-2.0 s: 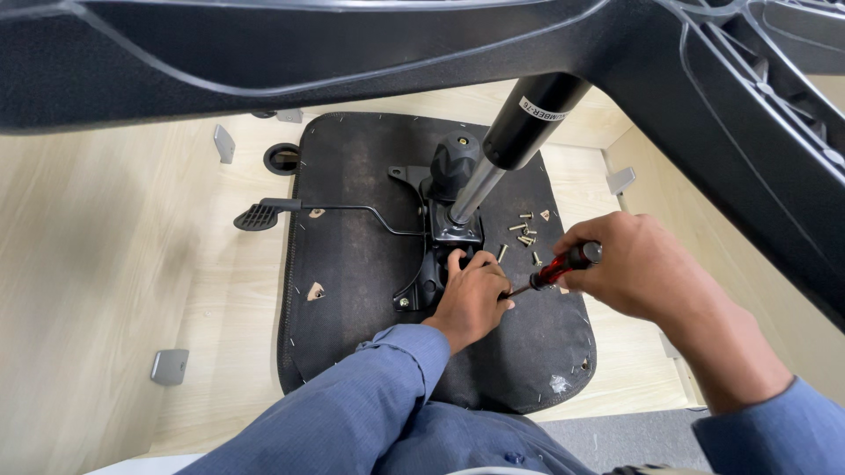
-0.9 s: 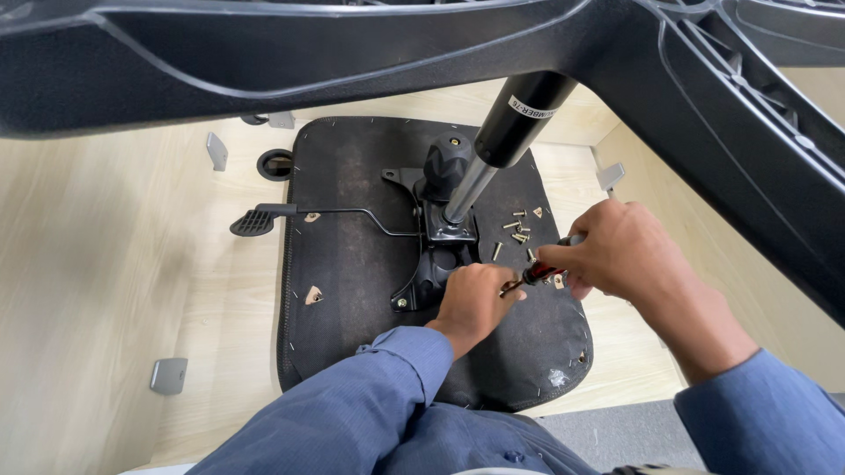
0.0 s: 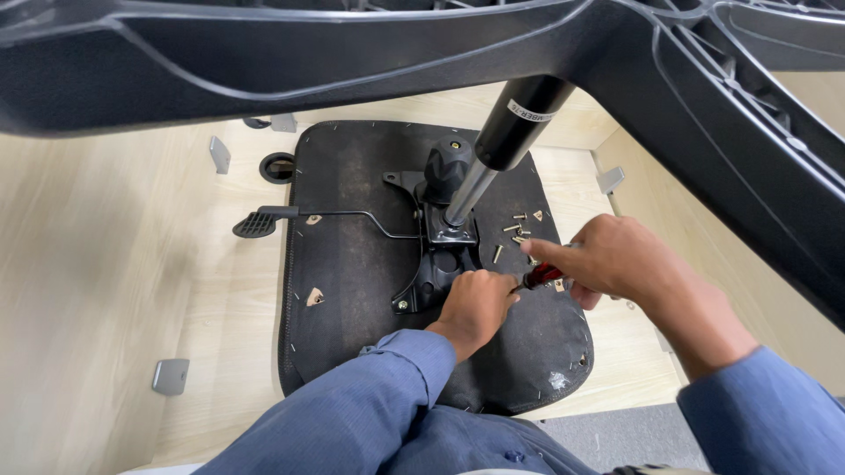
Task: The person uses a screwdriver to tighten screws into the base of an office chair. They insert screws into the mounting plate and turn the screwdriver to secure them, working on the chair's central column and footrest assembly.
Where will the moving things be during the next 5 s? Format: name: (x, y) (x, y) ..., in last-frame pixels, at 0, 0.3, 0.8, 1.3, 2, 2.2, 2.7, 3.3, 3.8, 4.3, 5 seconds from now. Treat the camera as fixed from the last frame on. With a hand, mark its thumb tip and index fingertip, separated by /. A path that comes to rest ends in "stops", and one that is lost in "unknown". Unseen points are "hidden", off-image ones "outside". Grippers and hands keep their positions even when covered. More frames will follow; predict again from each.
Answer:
right hand: (532, 257)/(575, 282) (555, 269)/(571, 267) (547, 255)/(574, 257) (557, 278)/(550, 265) (539, 259)/(566, 267) (527, 250)/(567, 270) (549, 261)/(569, 257) (546, 278)/(546, 252) (528, 263)/(552, 275) (541, 265)/(565, 269) (540, 266)/(569, 272)

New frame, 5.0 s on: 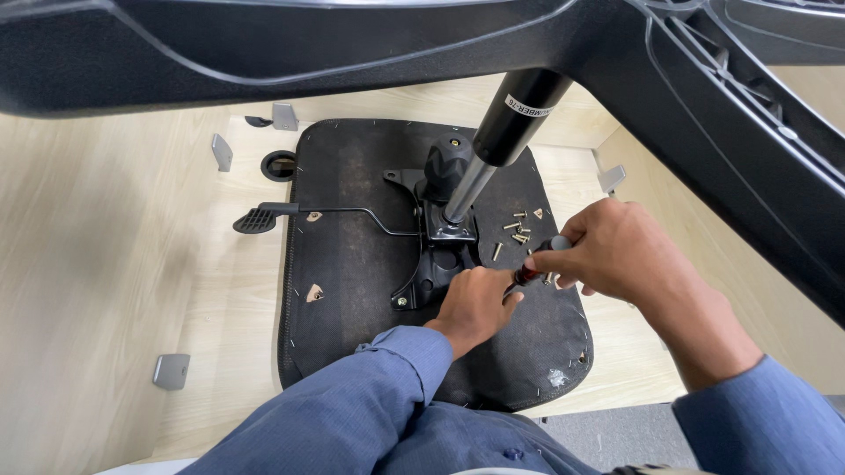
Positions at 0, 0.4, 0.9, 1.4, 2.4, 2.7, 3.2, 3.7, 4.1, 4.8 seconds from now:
left hand: (518, 296)/(507, 293) (510, 293)/(505, 291) (515, 293)/(508, 291) (510, 295)/(505, 289) (487, 299)/(508, 283) (525, 300)/(513, 281) (548, 290)/(534, 269) (550, 291)/(531, 273) (547, 289)/(533, 273) (534, 308)/(516, 287)
right hand: (541, 265)/(571, 271) (536, 254)/(569, 262) (530, 247)/(573, 273) (550, 260)/(565, 247) (550, 259)/(568, 260) (543, 234)/(583, 270) (544, 234)/(577, 253) (557, 257)/(581, 262) (551, 249)/(587, 277) (562, 281)/(561, 256)

